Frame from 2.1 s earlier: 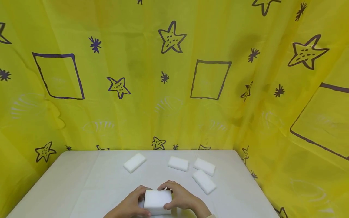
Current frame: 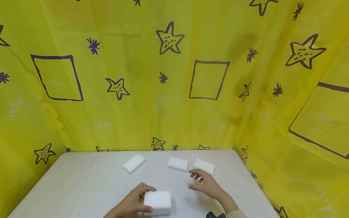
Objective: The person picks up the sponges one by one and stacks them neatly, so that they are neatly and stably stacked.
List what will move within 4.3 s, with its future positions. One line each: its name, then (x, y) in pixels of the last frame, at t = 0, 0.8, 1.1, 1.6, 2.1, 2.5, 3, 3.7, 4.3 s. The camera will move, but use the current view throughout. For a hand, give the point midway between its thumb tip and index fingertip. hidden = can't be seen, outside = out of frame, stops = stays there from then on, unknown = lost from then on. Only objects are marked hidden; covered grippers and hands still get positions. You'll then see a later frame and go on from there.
white rectangular sponge: (204, 181) (204, 181) (204, 181) (203, 181) (203, 181) (202, 182) (200, 182) (196, 181) (191, 180)
right hand: (191, 179) (211, 180) (210, 182) (208, 183) (207, 183) (207, 185) (204, 184) (201, 183) (196, 181)

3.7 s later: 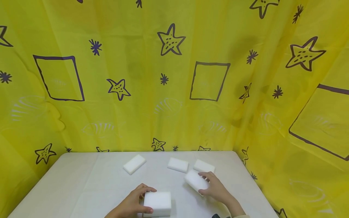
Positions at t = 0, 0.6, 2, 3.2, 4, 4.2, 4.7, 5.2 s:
white rectangular sponge: (196, 182) (192, 181) (179, 185) (166, 193) (160, 197) stops
right hand: (201, 184) (196, 183) (183, 188) (172, 196) (165, 199) stops

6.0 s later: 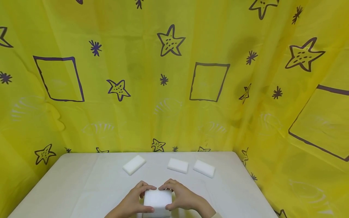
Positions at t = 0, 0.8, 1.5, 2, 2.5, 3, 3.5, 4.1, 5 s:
right hand: (164, 200) (165, 200) (190, 178) (209, 166) stops

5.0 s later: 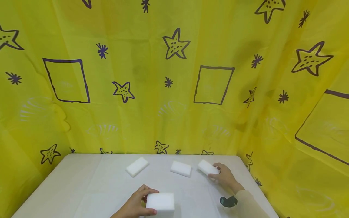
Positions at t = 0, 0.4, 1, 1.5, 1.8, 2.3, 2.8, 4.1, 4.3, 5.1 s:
white rectangular sponge: (208, 169) (206, 168) (200, 168) (195, 170) (192, 172) (187, 176) (183, 180) (169, 193) (167, 194) (163, 198)
right hand: (214, 172) (211, 170) (205, 171) (200, 174) (197, 175) (192, 179) (188, 183) (176, 195) (174, 196) (169, 200)

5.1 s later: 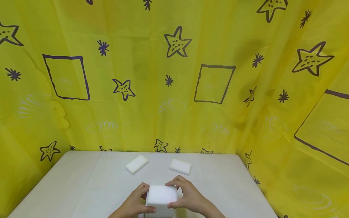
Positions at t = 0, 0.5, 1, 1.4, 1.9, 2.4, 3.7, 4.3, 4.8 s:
right hand: (168, 197) (167, 198) (167, 198) (167, 199) (167, 199) (167, 199) (185, 167) stops

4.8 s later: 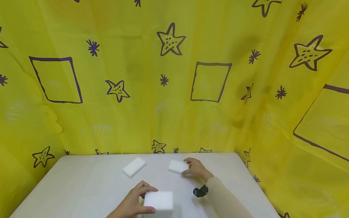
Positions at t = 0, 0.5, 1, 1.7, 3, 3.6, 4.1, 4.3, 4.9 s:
white rectangular sponge: (178, 168) (179, 167) (180, 168) (179, 170) (175, 178) (175, 179) (172, 179) (171, 179) (169, 184)
right hand: (185, 168) (186, 169) (187, 170) (186, 171) (182, 179) (181, 180) (179, 180) (179, 180) (176, 185)

